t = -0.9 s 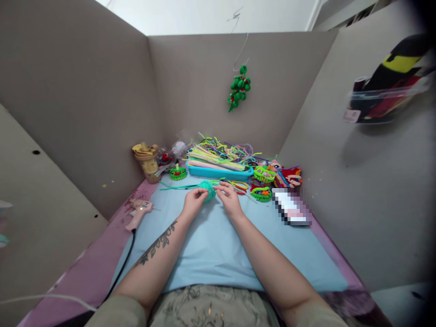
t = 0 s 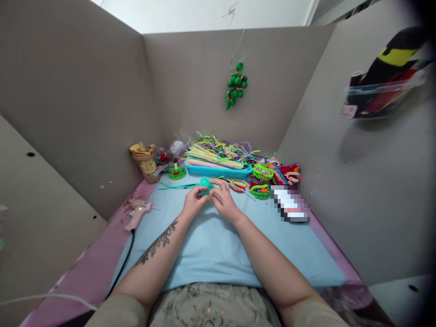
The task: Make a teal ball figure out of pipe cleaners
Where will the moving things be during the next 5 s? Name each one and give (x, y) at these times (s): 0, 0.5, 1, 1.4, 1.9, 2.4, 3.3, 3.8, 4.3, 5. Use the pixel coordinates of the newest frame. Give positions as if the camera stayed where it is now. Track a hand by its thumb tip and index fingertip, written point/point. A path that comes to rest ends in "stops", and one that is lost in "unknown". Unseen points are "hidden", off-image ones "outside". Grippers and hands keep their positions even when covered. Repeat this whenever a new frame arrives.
teal woven pipe cleaner ball: (206, 186) (203, 183) (195, 176) (196, 176) (195, 177) (195, 176) (204, 186) stops
left hand: (209, 196)/(207, 190) (209, 194)/(205, 188) (206, 194)/(198, 184) (207, 195)/(200, 184) (205, 193)/(197, 182) (205, 193)/(198, 182) (204, 189)/(199, 185) stops
right hand: (212, 195)/(209, 198) (214, 195)/(213, 198) (208, 198)/(209, 197) (208, 197)/(210, 199) (210, 196)/(213, 198) (208, 199)/(209, 197) (217, 189)/(216, 185) (216, 189)/(212, 186) (213, 191)/(209, 188) (215, 190)/(210, 191)

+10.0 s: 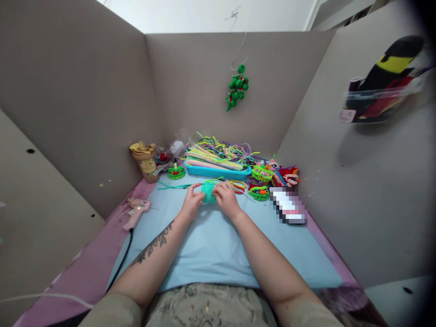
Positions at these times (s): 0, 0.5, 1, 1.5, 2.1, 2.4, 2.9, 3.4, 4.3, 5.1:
right hand: (215, 191)/(212, 195) (214, 191)/(211, 195) (212, 194)/(209, 198) (213, 194)/(210, 198) (214, 194)/(210, 198) (213, 194)/(210, 197) (214, 194)/(210, 198) (214, 194)/(211, 197) (211, 195)/(206, 193) (208, 203)/(206, 191)

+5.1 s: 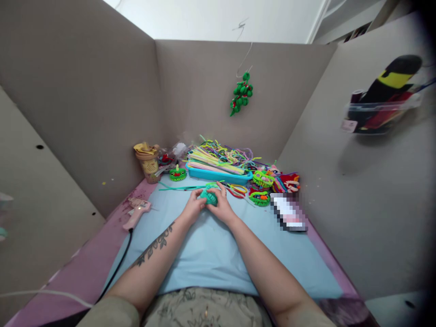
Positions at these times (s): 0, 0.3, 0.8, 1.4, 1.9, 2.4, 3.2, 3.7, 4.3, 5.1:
teal woven pipe cleaner ball: (209, 197) (210, 196) (210, 199) (211, 197) (212, 193) (211, 192) (210, 191) (201, 191) (208, 195) (209, 196)
left hand: (207, 200)/(203, 191) (206, 195)/(203, 192) (206, 196)/(207, 193) (206, 197)/(206, 196) (206, 196)/(206, 194) (205, 196)/(205, 194) (203, 190)/(199, 189) (197, 188)/(198, 187) (201, 192)/(198, 190) (203, 193)/(200, 192)
right hand: (209, 205)/(208, 193) (209, 206)/(207, 194) (209, 206)/(207, 193) (209, 207)/(210, 188) (219, 198)/(222, 183) (217, 198)/(217, 185) (217, 194)/(216, 183) (220, 194)/(214, 183) (215, 202)/(213, 185) (215, 205)/(212, 186)

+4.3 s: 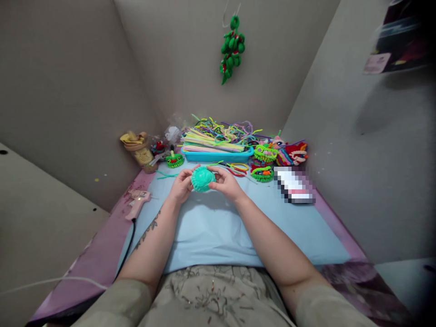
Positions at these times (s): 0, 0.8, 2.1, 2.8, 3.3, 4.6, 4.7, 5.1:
left hand: (195, 177)/(192, 175) (197, 178)/(194, 176) (199, 179)/(197, 177) (200, 181)/(200, 179) (203, 183)/(205, 182) (206, 182)/(205, 176) (206, 182)/(205, 177) (204, 179)/(203, 174)
right hand: (209, 186)/(206, 168) (210, 188)/(206, 169) (207, 190)/(205, 170) (209, 185)/(209, 166) (204, 192)/(208, 167) (212, 176)/(210, 175) (212, 176)/(209, 176) (218, 171)/(216, 162)

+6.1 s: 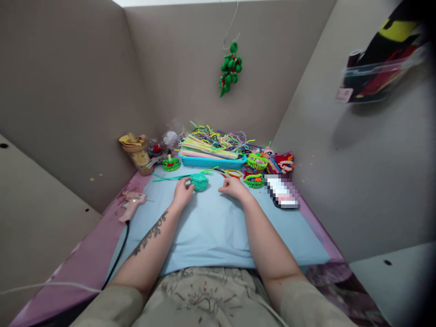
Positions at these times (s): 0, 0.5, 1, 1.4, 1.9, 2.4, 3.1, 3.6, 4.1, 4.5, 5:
left hand: (194, 186)/(191, 179) (189, 183)/(186, 176) (186, 181)/(185, 176) (189, 181)/(188, 177) (188, 183)/(188, 179) (189, 182)/(189, 177) (196, 192)/(191, 178) (191, 179)/(187, 174) (193, 181)/(193, 175) stops
right hand: (218, 190)/(225, 189) (218, 194)/(222, 192) (214, 183)/(219, 184) (215, 193)/(218, 190) (222, 184)/(218, 184) (224, 180)/(220, 171) (210, 187)/(206, 180) (205, 183)/(206, 177) (204, 183)/(204, 180) (207, 183)/(205, 184) (205, 184)/(204, 177)

